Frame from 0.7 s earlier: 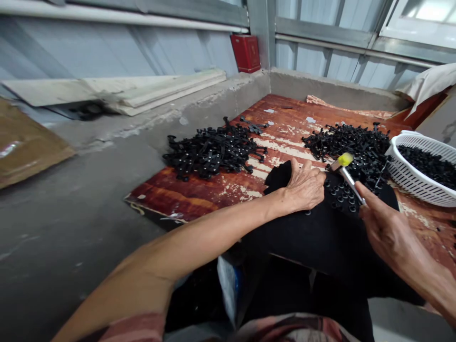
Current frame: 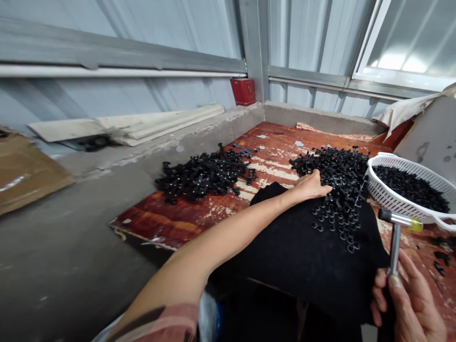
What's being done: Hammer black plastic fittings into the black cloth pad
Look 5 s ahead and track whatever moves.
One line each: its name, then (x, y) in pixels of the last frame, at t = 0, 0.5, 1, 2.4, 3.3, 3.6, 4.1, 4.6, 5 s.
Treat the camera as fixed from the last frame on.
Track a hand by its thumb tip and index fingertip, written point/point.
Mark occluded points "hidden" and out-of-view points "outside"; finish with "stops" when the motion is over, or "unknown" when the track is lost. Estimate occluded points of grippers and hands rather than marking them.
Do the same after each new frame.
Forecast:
small mallet with yellow and black tips: (393, 266) (395, 267) (394, 268) (397, 268) (380, 268) (373, 268) (344, 286) (362, 297) (376, 301)
handful of black plastic fittings: hidden hidden hidden (315, 176) (295, 216) (309, 250) (321, 260) (298, 249) (301, 238)
left hand: (332, 190)/(322, 185) (341, 184)/(335, 183) (342, 177)/(336, 175) (316, 183)/(318, 172) (290, 225)/(288, 218) (299, 255)/(312, 247) (321, 266)/(317, 254) (305, 237)/(300, 251) (310, 223)/(302, 234)

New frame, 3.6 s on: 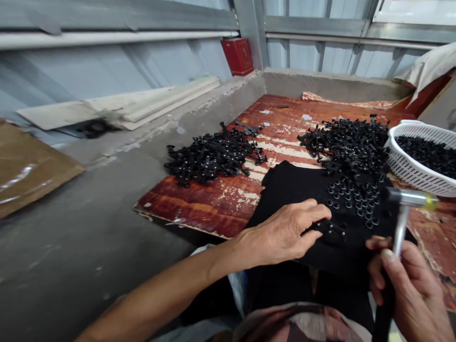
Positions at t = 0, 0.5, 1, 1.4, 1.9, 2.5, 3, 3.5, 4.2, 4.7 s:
small mallet with yellow and black tips: (397, 245) (365, 262) (385, 271) (397, 274) (394, 270) (393, 271) (384, 261) (385, 261) (383, 263) (382, 251)
handful of black plastic fittings: (326, 228) (340, 238) (315, 227) (317, 216) stops
left hand: (317, 233)/(329, 224) (342, 244)/(335, 231) (322, 215)/(318, 229) (326, 202)/(318, 212) (326, 200)/(316, 211) stops
right hand: (384, 250)/(375, 248) (347, 261)/(348, 263) (366, 270)/(363, 268) (378, 277)/(377, 273) (376, 269)/(376, 271) (376, 273)/(376, 271) (382, 272)/(372, 257) (381, 268)/(373, 257) (381, 275)/(372, 260) unknown

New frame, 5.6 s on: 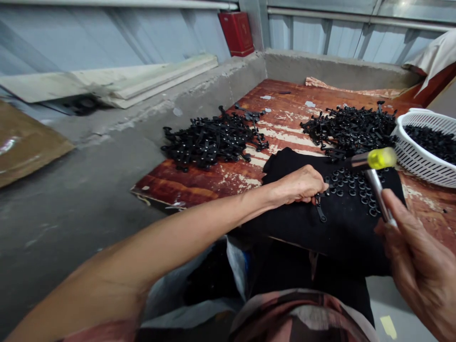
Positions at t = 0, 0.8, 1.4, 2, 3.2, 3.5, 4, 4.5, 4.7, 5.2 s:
small mallet with yellow and black tips: (386, 211) (361, 204) (372, 206) (367, 214) (389, 230) (387, 232) (386, 233) (384, 233) (383, 233) (378, 230)
handful of black plastic fittings: (319, 201) (317, 200) (316, 202) (335, 244) (335, 197) (338, 196) stops
left hand: (326, 188)/(318, 197) (325, 189)/(317, 197) (324, 188)/(318, 195) (347, 235)/(337, 244) (335, 188)/(324, 194) (337, 185)/(325, 191) (336, 185)/(324, 190) stops
right hand: (381, 233)/(379, 194) (379, 232)/(370, 194) (378, 231)/(367, 196) (360, 220)/(357, 208) (387, 236)/(384, 229) (385, 241)/(381, 233) (384, 239)/(378, 233) (384, 239)/(378, 232) (382, 239)/(377, 232) (382, 240)/(372, 226)

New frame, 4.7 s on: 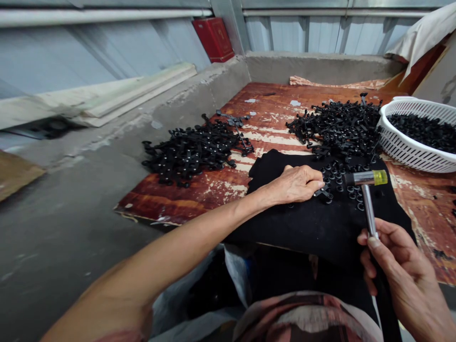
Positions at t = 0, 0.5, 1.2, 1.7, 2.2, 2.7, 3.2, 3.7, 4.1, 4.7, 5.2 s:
small mallet with yellow and black tips: (371, 227) (367, 225) (360, 209) (376, 208) (371, 207) (376, 224) (378, 224) (380, 222) (381, 222) (380, 222) (362, 194)
handful of black plastic fittings: (323, 193) (325, 191) (324, 191) (324, 192) (324, 191) (306, 207) (312, 206) (308, 200) (310, 198) (311, 200) (314, 199)
left hand: (320, 184)/(309, 192) (320, 184)/(310, 190) (320, 184)/(310, 193) (320, 184)/(311, 194) (320, 184)/(310, 195) (306, 177)/(300, 172) (309, 183)/(315, 177) (312, 173)/(318, 179) (313, 172)/(318, 177) (313, 173)/(317, 178) (314, 175)/(315, 181)
right hand: (369, 235)/(367, 226) (370, 235)/(362, 221) (376, 237)/(364, 197) (377, 239)/(370, 197) (378, 237)/(370, 197) (374, 241)/(374, 210) (376, 239)/(375, 209) (381, 236)/(379, 210) (381, 236)/(379, 210) (379, 235)/(377, 211) (365, 213)/(354, 180)

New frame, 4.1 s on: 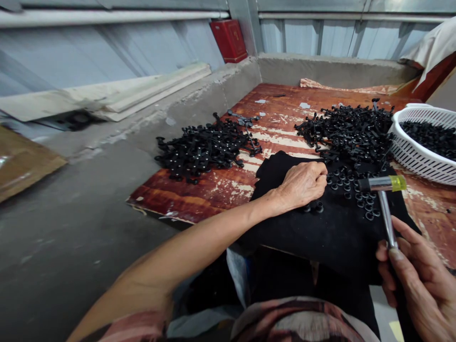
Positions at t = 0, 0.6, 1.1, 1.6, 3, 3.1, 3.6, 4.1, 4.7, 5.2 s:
small mallet with yellow and black tips: (390, 235) (390, 234) (373, 204) (363, 197) (394, 215) (386, 227) (392, 232) stops
handful of black plastic fittings: (316, 203) (317, 205) (321, 205) (322, 205) (320, 199) (313, 200) (312, 198) (310, 200) (327, 200) (327, 201)
left hand: (321, 177)/(325, 182) (321, 178)/(325, 183) (322, 180)/(323, 186) (323, 181)/(323, 185) (313, 192)/(321, 199) (304, 189)/(322, 188) (308, 183)/(305, 189) (314, 188)/(311, 190) (327, 186)/(326, 193) (326, 186)/(326, 194)
right hand: (391, 249)/(389, 221) (389, 249)/(387, 222) (375, 224)/(365, 189) (374, 221)/(365, 181) (386, 236)/(392, 198) (385, 245)/(387, 210) (392, 247)/(396, 214) (392, 245)/(396, 212) stops

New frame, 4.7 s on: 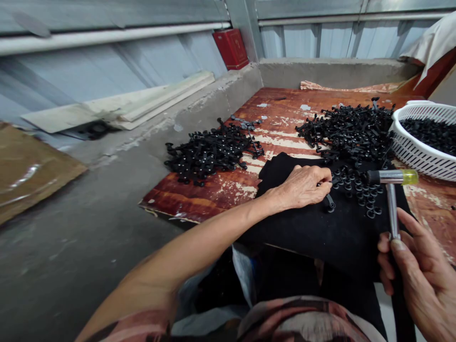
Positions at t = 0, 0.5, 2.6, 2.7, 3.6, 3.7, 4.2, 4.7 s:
small mallet with yellow and black tips: (394, 229) (394, 228) (391, 209) (387, 214) (392, 219) (392, 219) (377, 212) (393, 207)
right hand: (393, 240)/(396, 210) (393, 240)/(397, 211) (387, 229)/(387, 191) (388, 233)/(388, 197) (390, 235)/(394, 202) (387, 235)/(391, 203) (382, 231)/(372, 195) (390, 227)/(386, 184)

